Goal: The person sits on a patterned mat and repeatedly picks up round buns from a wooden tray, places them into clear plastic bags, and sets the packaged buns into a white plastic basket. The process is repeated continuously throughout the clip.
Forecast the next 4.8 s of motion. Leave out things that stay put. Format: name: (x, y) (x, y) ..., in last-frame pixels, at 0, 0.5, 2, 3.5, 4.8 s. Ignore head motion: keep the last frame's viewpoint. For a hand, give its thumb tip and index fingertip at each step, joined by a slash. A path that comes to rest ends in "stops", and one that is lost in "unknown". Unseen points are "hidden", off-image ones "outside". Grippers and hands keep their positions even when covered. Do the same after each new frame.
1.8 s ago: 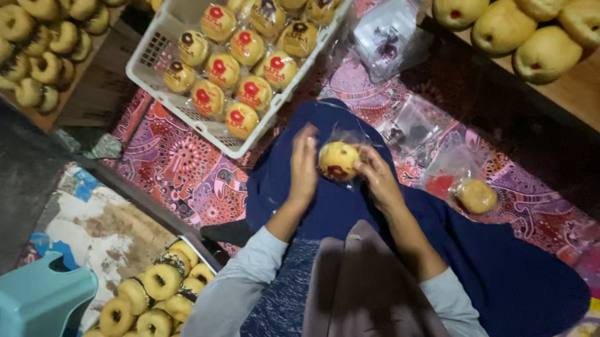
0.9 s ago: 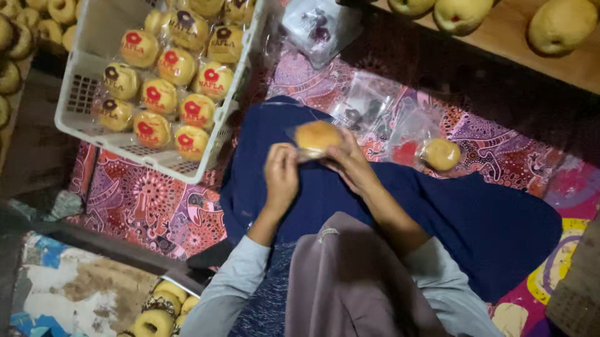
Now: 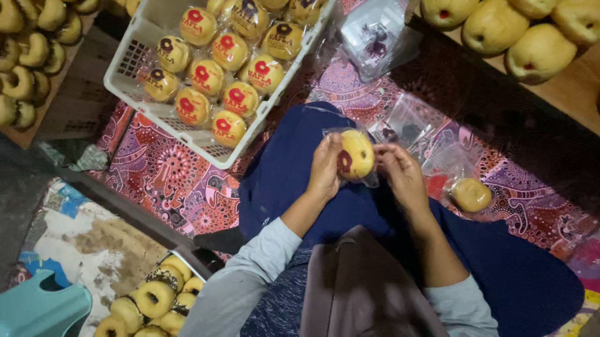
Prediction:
wrapped bun with purple logo: (353, 154) (345, 161) (350, 144) outside outside
wrapped bun with purple logo: (471, 195) (471, 195) (471, 195) (389, 21) outside
left hand: (338, 134)/(348, 134) (326, 137)/(334, 140) (324, 142)/(325, 145) outside outside
right hand: (383, 154)/(374, 146) (376, 135)/(376, 141) (378, 144)/(381, 129) (390, 12)/(387, 6) (462, 127)/(466, 127)

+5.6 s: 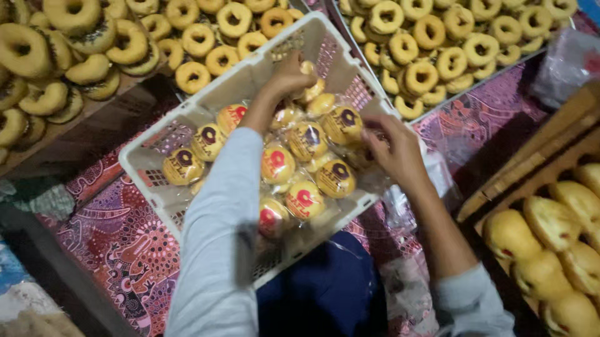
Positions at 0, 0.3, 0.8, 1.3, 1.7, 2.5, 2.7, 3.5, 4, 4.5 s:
wrapped bun with purple logo: (305, 79) (250, 95) (206, 83) (195, 76) (212, 85) (220, 91) (224, 93) (327, 100) (331, 118) (331, 118)
wrapped bun with dark logo: (343, 124) (343, 124) (343, 124) (343, 124) (343, 124) (343, 124) (343, 124) (293, 155) (258, 177) (281, 82)
wrapped bun with dark logo: (354, 141) (354, 141) (354, 141) (354, 141) (354, 141) (398, 144) (366, 138) (357, 151) stops
left hand: (313, 81)/(304, 53) (248, 100)/(262, 69) (204, 97)/(228, 68) (185, 88)/(210, 55) (201, 90)/(218, 66) (206, 90)/(221, 74) (213, 93)/(230, 78) (337, 124)/(324, 78) (270, 199)/(267, 144) (301, 109)/(291, 71)
right hand: (368, 138)/(370, 125) (315, 108)/(305, 74) (299, 107)/(298, 72) (318, 114)/(320, 80) (326, 116)/(319, 93) (397, 158)/(389, 130) (361, 143)/(366, 125) (373, 207)/(379, 180) (358, 243)/(359, 223) outside

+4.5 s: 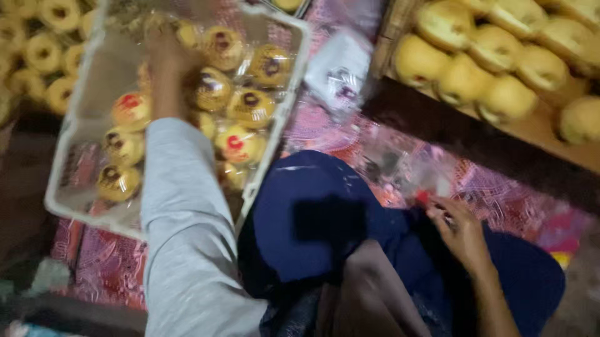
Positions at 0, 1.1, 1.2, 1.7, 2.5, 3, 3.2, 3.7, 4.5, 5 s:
round filled bun: hidden hidden hidden hidden hidden hidden hidden (524, 135) (366, 230) (308, 276)
round filled bun: hidden outside outside outside outside (568, 123) (594, 140) stops
clear plastic bag with logo: hidden (405, 188) (405, 200) (444, 209) (378, 160) (381, 153) (360, 148) (363, 138) (363, 216) hidden
left hand: (205, 49)/(170, 15) (416, 193)/(418, 173) (413, 188)/(410, 161) (414, 213)/(412, 190) (363, 140)/(375, 140) (365, 134)/(377, 133) (344, 133)/(358, 129) (342, 123)/(356, 115) (380, 265)/(386, 246) (293, 238)/(296, 227)
right hand: (434, 215)/(435, 201) (413, 175)/(413, 166) (415, 182)/(415, 173) (416, 220)/(437, 196) outside (522, 115)/(532, 105) (534, 87)/(570, 77) (503, 144)/(536, 122) (371, 224)/(372, 195) (319, 266)/(316, 256)

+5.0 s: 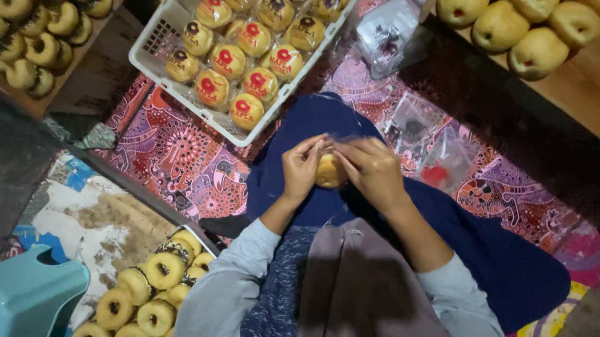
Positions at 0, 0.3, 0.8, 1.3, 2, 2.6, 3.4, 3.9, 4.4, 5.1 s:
round filled bun: (328, 169) (344, 169) (354, 162) (339, 163) (344, 146) (515, 169) stops
clear plastic bag with logo: hidden hidden hidden hidden hidden hidden (414, 129) (420, 134) (434, 124) (408, 73)
left hand: (322, 143)/(327, 138) (329, 150)/(333, 145) (336, 152)/(341, 146) (306, 133)/(328, 134) (322, 143)/(321, 150) (402, 123)/(413, 112) (391, 126)/(400, 119) (413, 127)/(420, 118) (428, 110)/(433, 101) (385, 53)/(409, 55)
right hand: (340, 158)/(340, 148) (373, 127)/(371, 113) (374, 132)/(374, 115) (359, 157)/(352, 146) (364, 156)/(364, 161) (533, 164)/(534, 164) (434, 126)/(440, 119) (428, 126)/(436, 119) (456, 120)/(455, 111) outside

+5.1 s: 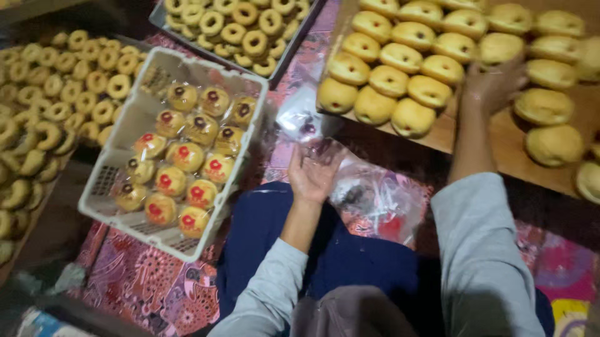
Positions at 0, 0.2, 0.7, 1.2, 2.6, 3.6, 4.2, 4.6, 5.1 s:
round filled bun: (500, 50) (484, 78) (509, 119) (505, 121) (390, 200) (328, 223) (242, 307) (235, 304) (275, 271)
clear plastic bag with logo: (321, 153) (316, 148) (309, 157) (317, 161) (342, 178) (336, 198) hidden hidden hidden
left hand: (296, 142)/(315, 140) (286, 142)/(307, 135) (284, 151)/(306, 144) (293, 156)/(311, 151) (315, 170)/(334, 164) (351, 267)/(351, 249) (259, 247)/(264, 237) (251, 258)/(256, 250) (268, 238)/(275, 235)
right hand: (477, 60)/(526, 53) (467, 95)/(492, 88) (472, 119)/(514, 107) (484, 135)/(532, 124) (398, 216)/(415, 180) (342, 220)/(347, 187) (273, 269)/(264, 260) (307, 244)/(305, 220) (299, 232)/(292, 228)

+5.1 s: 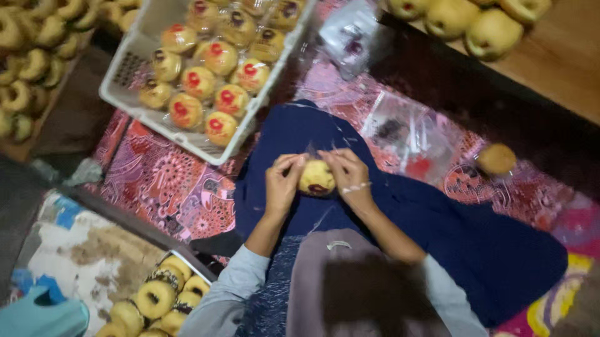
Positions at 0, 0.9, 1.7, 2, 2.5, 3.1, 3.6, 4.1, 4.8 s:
round filled bun: (317, 178) (397, 155) (486, 177) (486, 177) (486, 177) (486, 177) (486, 177) (486, 177) hidden
round filled bun: hidden hidden hidden hidden hidden outside (507, 63) (537, 57) (534, 43)
clear plastic bag with logo: hidden hidden (400, 134) (394, 126) (399, 114) (372, 64) (370, 73) (361, 92) (362, 104)
left hand: (300, 157)/(306, 157) (378, 149)/(376, 147) (397, 121)/(393, 114) (375, 110)/(376, 102) (393, 107)/(382, 87) (350, 55)/(355, 47) (353, 59)/(360, 54) (350, 82)/(355, 78) (351, 88)/(354, 85)
right hand: (332, 157)/(324, 153) (401, 149)/(405, 143) (407, 133)/(409, 131) (426, 128)/(438, 119) (395, 134)/(394, 118) outside (465, 65)/(473, 58) (566, 79)/(589, 55) (509, 57)/(562, 53)

